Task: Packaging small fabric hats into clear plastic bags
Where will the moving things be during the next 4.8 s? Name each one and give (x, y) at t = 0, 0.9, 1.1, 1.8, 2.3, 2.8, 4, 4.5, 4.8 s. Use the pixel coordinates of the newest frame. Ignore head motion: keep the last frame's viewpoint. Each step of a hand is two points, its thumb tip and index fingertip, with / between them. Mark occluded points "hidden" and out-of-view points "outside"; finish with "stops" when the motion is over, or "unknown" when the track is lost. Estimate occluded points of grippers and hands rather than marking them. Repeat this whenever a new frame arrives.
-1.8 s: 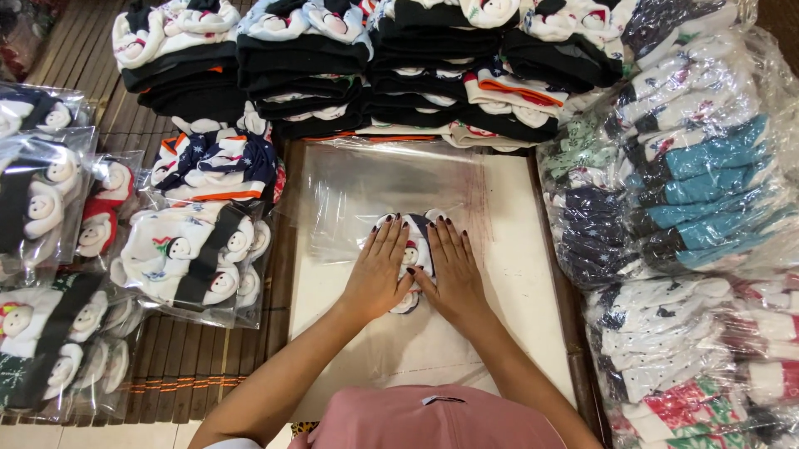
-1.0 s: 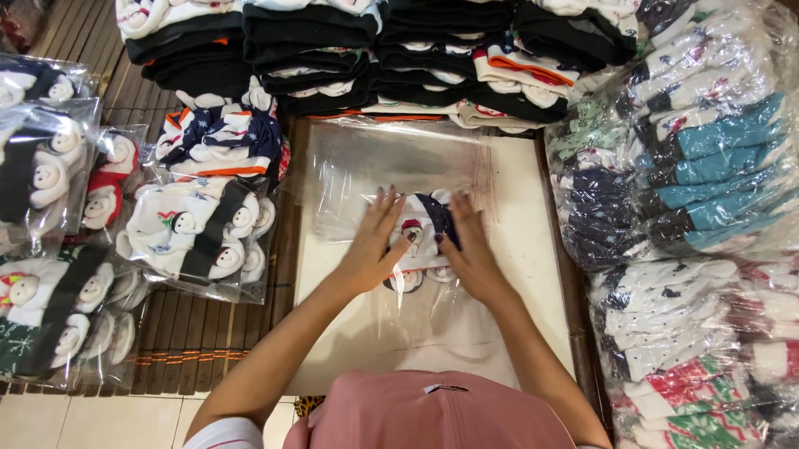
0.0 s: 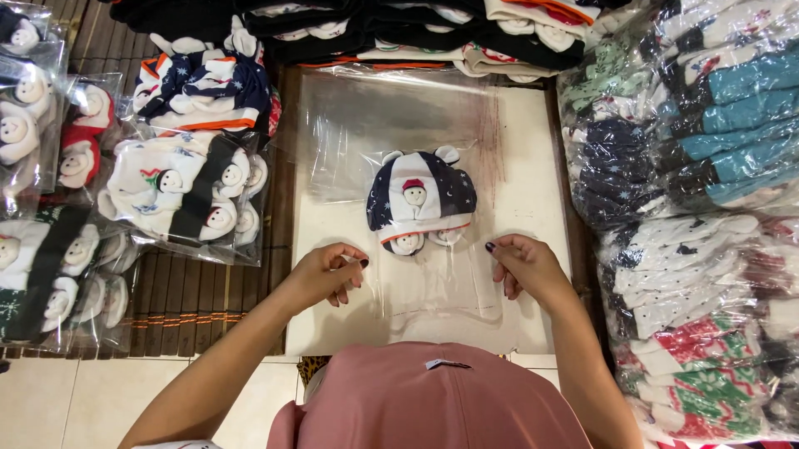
bagged navy and white hat set: (421, 201) (428, 170) (426, 191) (431, 211) (250, 304) (164, 332) (157, 321) (162, 321) (164, 316)
left hand: (360, 268)/(363, 259) (350, 198)/(352, 188) (360, 246)/(358, 226) (384, 229)/(379, 210) (225, 371)/(205, 346) (169, 396)/(145, 389) (171, 364)/(103, 375) (166, 385)/(85, 384) (223, 350)/(182, 319)
right hand: (495, 251)/(492, 246) (503, 197)/(501, 192) (503, 235)/(500, 226) (484, 229)/(486, 205) (386, 268)/(383, 229) (400, 272)/(389, 253) unknown

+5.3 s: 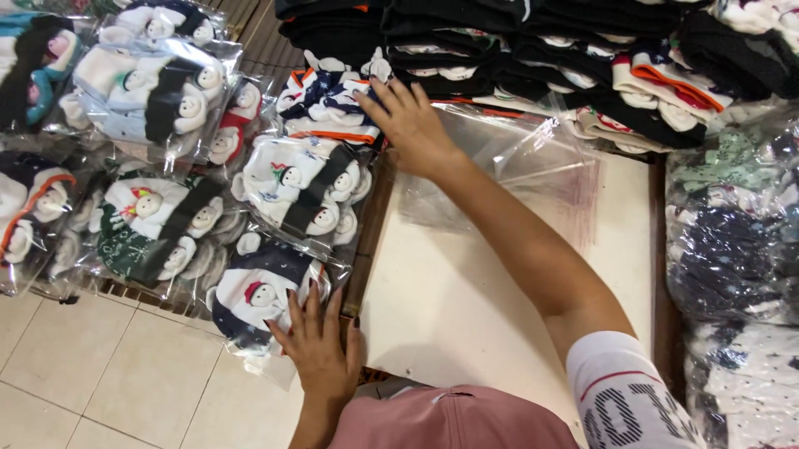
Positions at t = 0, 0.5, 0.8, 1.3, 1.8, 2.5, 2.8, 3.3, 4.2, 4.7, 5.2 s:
bagged navy and white hat set: (271, 294) (269, 294) (274, 293) (281, 285) (275, 293) (275, 293) (275, 293) (275, 293) (275, 293) (275, 293) (288, 226)
navy and white hat with orange trim: (331, 110) (329, 105) (333, 79) (329, 19) (333, 4) (306, 204) (309, 202) (302, 207) (511, 128) (654, 211) (637, 222)
navy bootie with orange cuff: hidden hidden hidden hidden hidden (297, 87) (294, 80) (275, 73) hidden hidden hidden
stack of hats with bear booties: (335, 115) (330, 108) (333, 106) (327, 71) (327, 66) (312, 189) (314, 186) (306, 196) (316, 185) (309, 175) (318, 118)
left hand: (355, 325)/(335, 288) (335, 335)/(301, 298) (341, 329)/(306, 294) (357, 314)/(316, 279) (365, 284)/(332, 245) (317, 260)/(272, 228) (313, 261)/(280, 242) (307, 261)/(279, 237) (330, 247)/(255, 219) (342, 237)/(295, 180) (352, 173)/(304, 114)
right hand: (396, 146)/(359, 90) (387, 130)/(350, 89) (379, 113)/(361, 53) (382, 75)/(373, 1) (378, 62)/outside (356, 189)/(343, 143) (309, 113)/(302, 113) (305, 135)/(279, 112) (565, 124)/(546, 109) (719, 231)/(699, 211) (699, 247)/(683, 231)

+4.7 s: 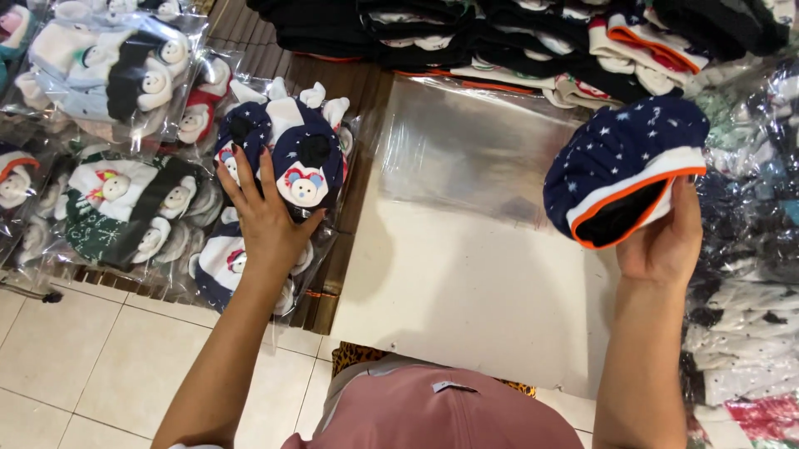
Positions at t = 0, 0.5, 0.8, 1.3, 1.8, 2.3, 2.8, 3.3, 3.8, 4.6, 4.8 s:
bagged navy and white hat set: (247, 264) (263, 201) (268, 195) (267, 189) (290, 192) stops
navy and white hat with orange trim: (624, 168) (609, 181) (635, 211) (569, 192) (512, 228) (502, 222) (503, 212) (502, 213) (502, 214) (495, 218) (493, 222)
navy bootie with orange cuff: hidden hidden hidden hidden (528, 229) (518, 225) (515, 207) (559, 209) (560, 214) (561, 221) (561, 221)
navy bootie with orange cuff: hidden hidden hidden hidden (585, 190) (599, 205) stops
stack of hats with bear booties: (282, 150) (289, 92) stops
left hand: (319, 212)/(265, 153) (327, 147)/(271, 86) (321, 147)/(240, 91) (312, 202)/(257, 169) (469, 258)/(476, 220) (466, 245)/(471, 217) (478, 241)/(476, 210) (467, 240)/(479, 209) (472, 235)/(479, 234) (448, 250)/(476, 223) (454, 259)/(472, 224)
right hand: (685, 182)/(667, 164) (666, 200)/(652, 186) (691, 236)/(680, 223) (571, 220)/(581, 205) (583, 225)/(589, 207) (517, 253)/(530, 228) (511, 237)/(520, 214) (541, 226)/(555, 209) (522, 185)/(527, 182) (513, 265)/(514, 240) (521, 269)/(521, 253)

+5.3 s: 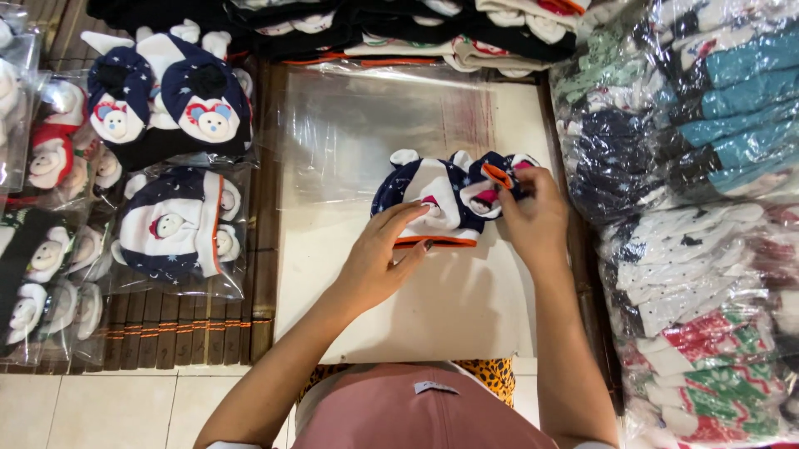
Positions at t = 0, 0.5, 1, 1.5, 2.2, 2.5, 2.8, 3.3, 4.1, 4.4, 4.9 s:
navy bootie with orange cuff: (484, 190) (425, 243) (509, 232) (413, 238) (407, 238) (421, 242) stops
navy bootie with orange cuff: (523, 170) (523, 170) (523, 170) (523, 170) (523, 170) (523, 170) (516, 165) (481, 213) (454, 281) (465, 277) (496, 242)
left hand: (425, 247)/(430, 208) (419, 247)/(414, 237) (402, 245)/(400, 218) (402, 216)/(399, 212) (395, 228)/(396, 214) (388, 238)/(400, 226) (425, 230)/(430, 219) (472, 286)/(455, 208) (436, 287)/(435, 259) (436, 275)/(440, 251) (430, 213)/(422, 212)
right hand: (503, 196)/(518, 179) (427, 274)/(453, 231) (494, 234)/(510, 237) (409, 253)/(404, 245) (422, 247)/(414, 231) (423, 258)/(421, 248) (505, 205)/(513, 164) (484, 234)/(489, 222) (439, 320)/(461, 281) (463, 304)/(468, 286) (483, 261)/(483, 263)

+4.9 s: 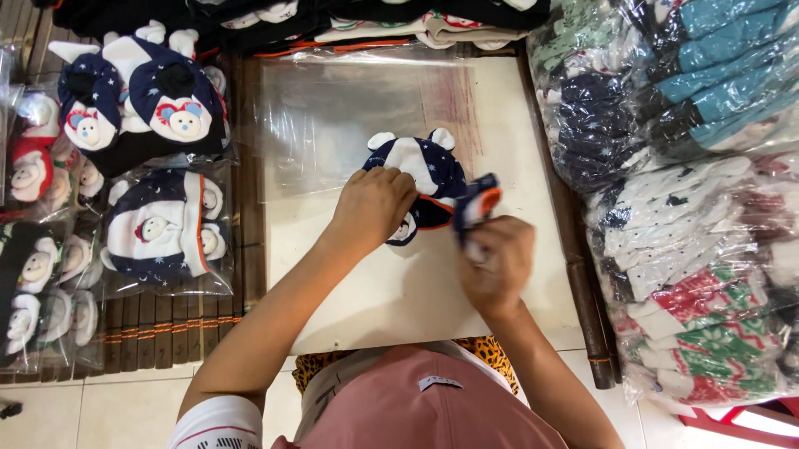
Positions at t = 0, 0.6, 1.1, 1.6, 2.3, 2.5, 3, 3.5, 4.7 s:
navy bootie with orange cuff: (401, 229) (401, 229) (401, 229) (401, 229) (391, 215) (391, 222) (397, 228) stops
navy bootie with orange cuff: (476, 215) (428, 201) (434, 214) (444, 217) (443, 217) (443, 217) (434, 218) stops
left hand: (414, 194)/(406, 194) (416, 181)/(410, 180) (414, 215)/(413, 197) (396, 212)/(398, 184) (393, 210)/(388, 206) (391, 217)/(386, 209) (385, 214)/(379, 207) (385, 228)/(384, 220) (390, 196)/(402, 165)
right hand: (469, 237)/(468, 240) (409, 225)/(408, 226) (437, 230)/(427, 208) (447, 223)/(441, 223) (404, 226)/(401, 221) (393, 240)/(395, 234) (424, 230)/(425, 220) (440, 201)/(434, 201) (443, 200)/(429, 162)

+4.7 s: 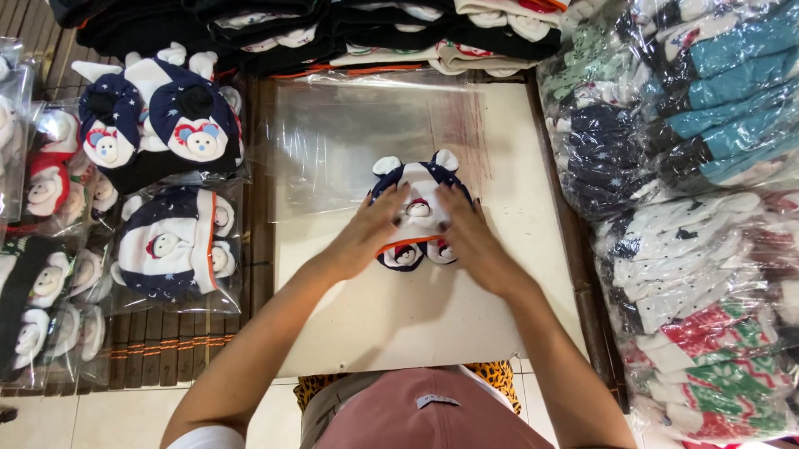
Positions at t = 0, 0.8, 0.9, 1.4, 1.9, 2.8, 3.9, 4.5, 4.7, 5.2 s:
navy and white hat with orange trim: (419, 203) (422, 201) (422, 198) (434, 189) (433, 180) (460, 164) (448, 167) (463, 159) (476, 154) (482, 153)
navy bootie with orange cuff: (402, 256) (411, 254) (418, 251) (451, 241) hidden hidden hidden hidden hidden hidden
clear plastic bag: hidden hidden hidden (374, 142) (374, 142) (382, 203) (409, 250) (427, 231) (430, 218) (431, 221)
left hand: (396, 221)/(409, 190) (399, 219)/(378, 177) (402, 218)/(384, 171) (430, 214)/(415, 172) (406, 193)/(393, 152) (408, 208)/(385, 172) (430, 274)/(421, 225) (412, 292)/(413, 280) (410, 273)/(417, 262) (409, 271)/(415, 264)
right hand: (450, 227)/(436, 188) (445, 212)/(467, 198) (444, 209)/(468, 179) (463, 207)/(449, 188) (449, 214)/(456, 174) (467, 195)/(478, 177) (455, 195)/(467, 171) (467, 188)/(484, 167) (480, 183)/(491, 168) (488, 180)/(499, 164)

